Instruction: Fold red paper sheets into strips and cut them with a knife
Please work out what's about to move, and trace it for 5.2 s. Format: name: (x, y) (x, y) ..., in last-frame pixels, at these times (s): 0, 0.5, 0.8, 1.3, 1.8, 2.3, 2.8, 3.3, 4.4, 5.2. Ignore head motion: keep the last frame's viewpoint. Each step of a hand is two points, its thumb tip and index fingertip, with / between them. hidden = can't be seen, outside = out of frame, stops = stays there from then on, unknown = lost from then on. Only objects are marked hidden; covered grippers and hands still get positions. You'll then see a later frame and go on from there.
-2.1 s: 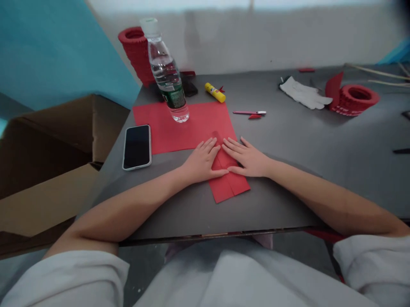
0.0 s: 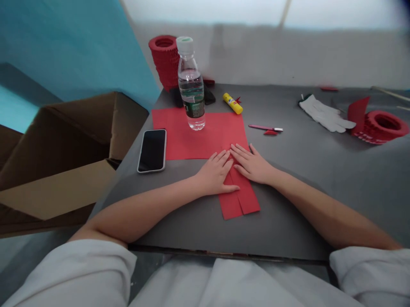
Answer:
left hand: (239, 189)/(232, 159) (238, 188)/(232, 157) (238, 188)/(232, 159) (243, 192)/(236, 159) (246, 195)/(236, 158) unknown
right hand: (236, 165)/(229, 151) (239, 179)/(232, 158) (247, 196)/(237, 166) (251, 196)/(240, 178) (260, 213)/(252, 202) (260, 202)/(252, 189) (246, 166)/(242, 156) (238, 157)/(237, 153) (257, 188)/(248, 176) (285, 208)/(272, 191)

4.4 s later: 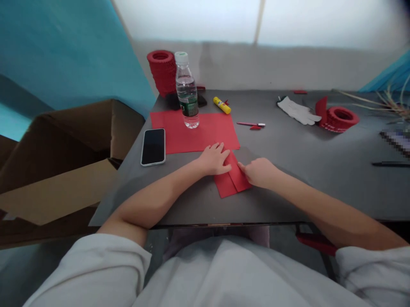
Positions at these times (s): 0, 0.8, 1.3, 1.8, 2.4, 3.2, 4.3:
folded red paper sheet: (228, 171) (227, 169) (227, 172) (225, 176) (227, 168) (222, 171) (221, 166)
left hand: (231, 167)/(228, 151) (225, 166)/(227, 153) (217, 168)/(215, 164) (211, 170)/(213, 170) (213, 169)/(221, 165) (220, 199)/(224, 174) (225, 192)/(227, 171)
right hand: (247, 172)/(239, 165) (270, 184)/(259, 173) (239, 165)/(239, 166) (240, 168)/(238, 168) (239, 173)/(231, 166) (226, 166)/(232, 166) (222, 156)/(230, 159)

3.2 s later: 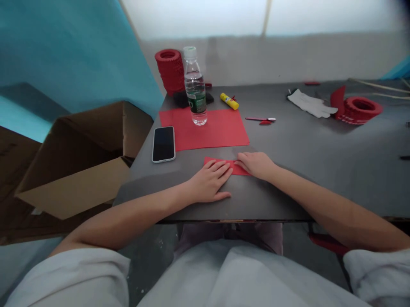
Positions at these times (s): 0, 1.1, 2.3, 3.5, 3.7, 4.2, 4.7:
left hand: (231, 195)/(234, 170) (235, 188)/(237, 167) (239, 195)/(239, 165) (239, 191)/(239, 165) stops
right hand: (236, 162)/(241, 162) (232, 152)/(239, 155) (228, 153)/(235, 156) (241, 155)/(247, 157) (242, 155)/(247, 156) (243, 152)/(246, 153) (243, 186)/(239, 169)

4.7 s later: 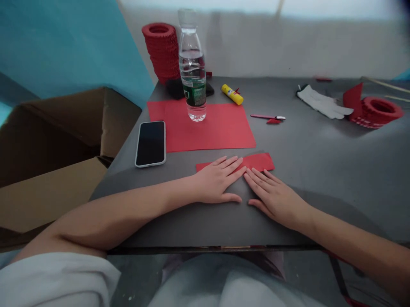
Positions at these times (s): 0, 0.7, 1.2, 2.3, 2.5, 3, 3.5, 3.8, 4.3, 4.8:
folded red paper sheet: (236, 166) (235, 166) (235, 164) (225, 167) (224, 167) (234, 162) (235, 160) (234, 159) (242, 160) (241, 159)
left hand: (242, 202)/(246, 170) (242, 201)/(249, 172) (240, 201)/(247, 170) (191, 198)/(198, 177) (208, 176)/(201, 172) (242, 197)/(243, 169) (215, 175)/(219, 157) (218, 172)/(217, 153) (231, 160)/(218, 162) (224, 153)/(214, 155)
right hand: (249, 200)/(244, 177) (275, 182)/(267, 168) (249, 172)/(237, 164) (249, 169)/(237, 163) (248, 168)/(237, 163) (252, 170)/(242, 159) (264, 167)/(253, 156) (265, 167)/(257, 158) (281, 148)/(277, 155) (277, 150)/(275, 158)

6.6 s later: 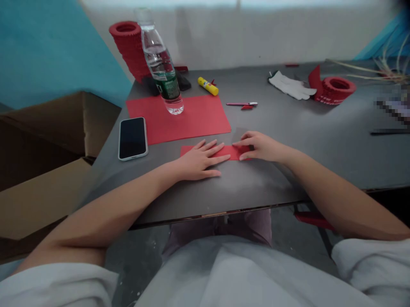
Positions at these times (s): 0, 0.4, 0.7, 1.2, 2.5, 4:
left hand: (220, 175)/(229, 157) (219, 164)/(226, 152) (219, 162)/(225, 152) (219, 162)/(224, 152) (218, 163)/(227, 152) (187, 162)/(195, 152)
right hand: (238, 158)/(231, 146) (242, 157)/(236, 154) (240, 158)/(237, 156) (238, 157)/(231, 157) (237, 149)/(229, 149) (245, 163)/(238, 148)

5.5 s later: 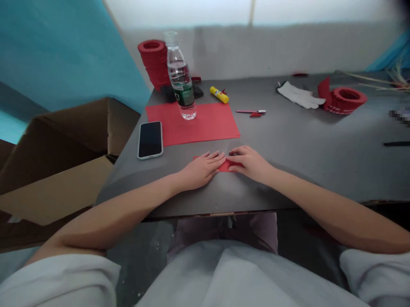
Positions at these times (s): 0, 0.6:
left hand: (218, 170)/(226, 160) (225, 194)/(232, 168)

